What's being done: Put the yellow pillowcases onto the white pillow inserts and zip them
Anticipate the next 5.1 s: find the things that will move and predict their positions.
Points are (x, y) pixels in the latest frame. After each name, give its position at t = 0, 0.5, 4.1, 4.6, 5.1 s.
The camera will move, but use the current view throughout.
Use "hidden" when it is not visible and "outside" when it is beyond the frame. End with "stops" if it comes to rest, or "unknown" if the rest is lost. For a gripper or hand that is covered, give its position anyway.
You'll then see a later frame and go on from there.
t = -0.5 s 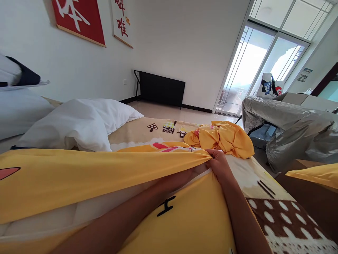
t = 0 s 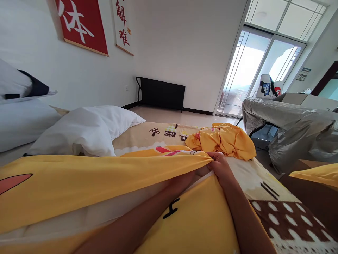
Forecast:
pillow in yellow rabbit-print pillowcase: (135, 199) (135, 199) hidden hidden (27, 232)

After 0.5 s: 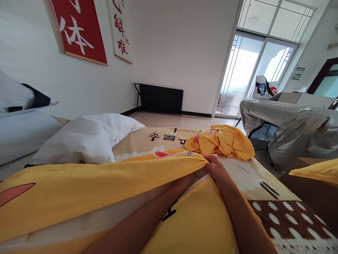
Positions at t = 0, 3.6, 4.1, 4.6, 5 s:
pillow in yellow rabbit-print pillowcase: (135, 203) hidden hidden (35, 233) (102, 215)

